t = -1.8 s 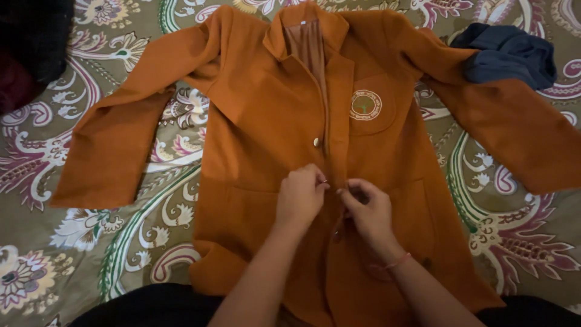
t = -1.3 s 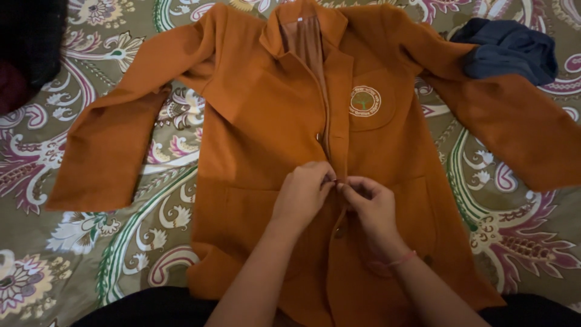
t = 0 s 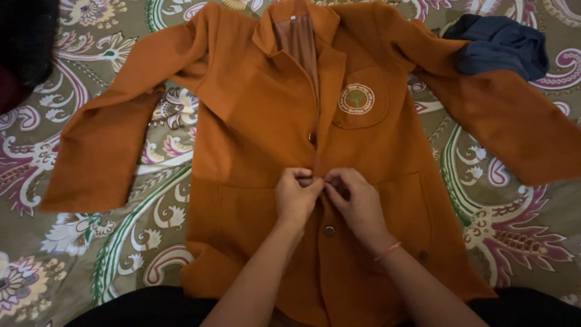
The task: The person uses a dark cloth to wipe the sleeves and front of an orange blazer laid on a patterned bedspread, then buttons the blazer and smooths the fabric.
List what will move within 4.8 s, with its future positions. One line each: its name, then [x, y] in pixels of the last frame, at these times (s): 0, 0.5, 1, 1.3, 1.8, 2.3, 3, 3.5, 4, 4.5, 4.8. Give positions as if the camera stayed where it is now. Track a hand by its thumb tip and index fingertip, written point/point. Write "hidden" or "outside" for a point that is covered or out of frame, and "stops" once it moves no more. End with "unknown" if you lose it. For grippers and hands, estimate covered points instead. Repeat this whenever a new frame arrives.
left hand: [320, 179]/[307, 174] [321, 178]/[298, 168] [320, 179]/[301, 174] [319, 181]/[299, 177] [319, 180]/[295, 169] [318, 181]/[303, 175] [318, 178]/[312, 175] [318, 179]/[295, 174] stops

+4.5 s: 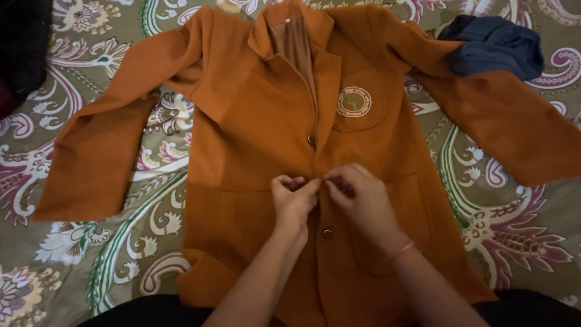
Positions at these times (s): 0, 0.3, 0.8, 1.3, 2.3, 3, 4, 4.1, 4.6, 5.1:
left hand: [316, 181]/[293, 178] [315, 182]/[293, 177] [320, 183]/[299, 177] [320, 189]/[314, 190] [320, 184]/[321, 184] [323, 180]/[325, 183] [321, 177]/[303, 173] [321, 176]/[303, 172] [326, 178]/[304, 170] [322, 176]/[302, 174]

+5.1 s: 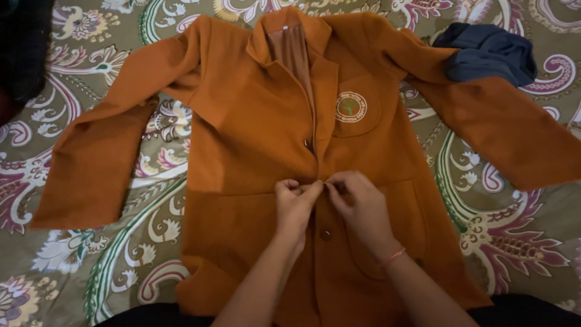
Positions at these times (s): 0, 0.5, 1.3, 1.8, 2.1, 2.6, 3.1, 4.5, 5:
orange blazer: [304, 158] [306, 157] [310, 156] [310, 154] [309, 152] [311, 155] [309, 152] [310, 147] [304, 146]
left hand: [318, 182]/[299, 181] [323, 181]/[303, 178] [326, 179]/[312, 172] [322, 178]/[300, 176] [318, 180]/[300, 176] [325, 178]/[303, 176] [324, 179]/[305, 176] [315, 126]/[309, 124] [307, 136]/[303, 131]
right hand: [331, 186]/[334, 179] [334, 172]/[333, 171] [340, 168]/[336, 171] [333, 183]/[335, 174] [329, 181]/[329, 170] [337, 180]/[335, 171] [330, 167]/[327, 168] [335, 123]/[333, 126] [323, 133]/[319, 131]

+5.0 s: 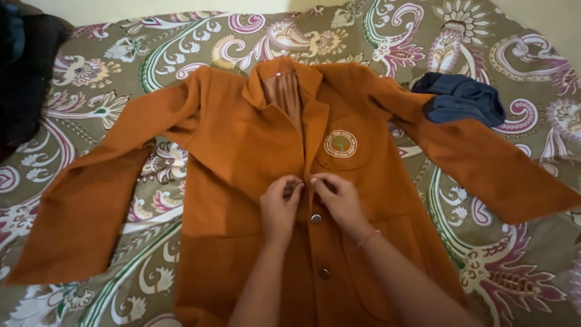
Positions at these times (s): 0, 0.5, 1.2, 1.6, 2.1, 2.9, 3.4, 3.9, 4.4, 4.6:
left hand: [300, 184]/[296, 180] [302, 183]/[300, 180] [299, 182]/[293, 184] [300, 183]/[294, 183] [302, 188]/[285, 186] [303, 185]/[281, 184] [301, 184]/[276, 184] [300, 191]/[279, 185] [305, 186]/[297, 191] [305, 189]/[297, 191]
right hand: [315, 181]/[311, 179] [319, 185]/[318, 180] [303, 191]/[309, 183] [305, 187]/[309, 179] [306, 199]/[310, 187] [311, 191]/[312, 184] [311, 193]/[312, 182] [309, 189]/[309, 183] stops

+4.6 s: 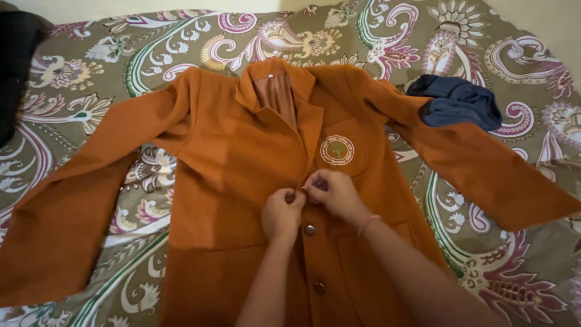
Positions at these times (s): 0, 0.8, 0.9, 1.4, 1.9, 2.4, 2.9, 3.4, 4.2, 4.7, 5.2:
orange blazer: [290, 200] [289, 198] [290, 198] [291, 198] [290, 200] [287, 203] [291, 204] [306, 233] [290, 201] [302, 166] [291, 170]
left hand: [302, 192]/[294, 195] [305, 193]/[298, 186] [303, 192]/[297, 184] [302, 189]/[294, 181] [298, 219]/[290, 189] [223, 211]/[180, 185] [199, 200]/[166, 204] [203, 263]/[165, 226] [225, 123]/[224, 92] [210, 63]/[197, 48] [279, 136]/[279, 123]
right hand: [308, 190]/[309, 186] [314, 182]/[309, 186] [312, 183]/[312, 188] [304, 182]/[310, 193] [309, 215]/[312, 199] [345, 198]/[363, 170] [385, 168]/[397, 173] [416, 223]/[410, 219] [319, 106]/[329, 91] [358, 55]/[368, 49] [328, 116]/[332, 106]

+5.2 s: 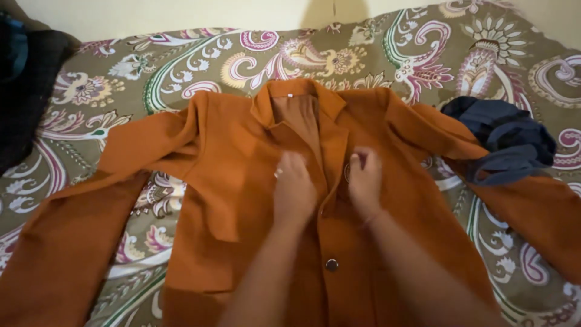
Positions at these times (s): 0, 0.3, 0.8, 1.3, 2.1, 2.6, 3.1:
orange blazer: [313, 213] [314, 216] [308, 224] [304, 228] [316, 209] [310, 222] [339, 270]
left hand: [300, 175]/[300, 160] [313, 181]/[309, 156] [261, 207]/[261, 185] [185, 236]/[169, 243] [244, 114]/[239, 82] [232, 137]/[231, 124] [216, 173]/[202, 158]
right hand: [355, 154]/[360, 142] [317, 160]/[323, 153] [305, 213]/[310, 181] [309, 243]/[315, 205] [354, 121]/[377, 77] [364, 159]/[369, 145] [447, 181]/[448, 177]

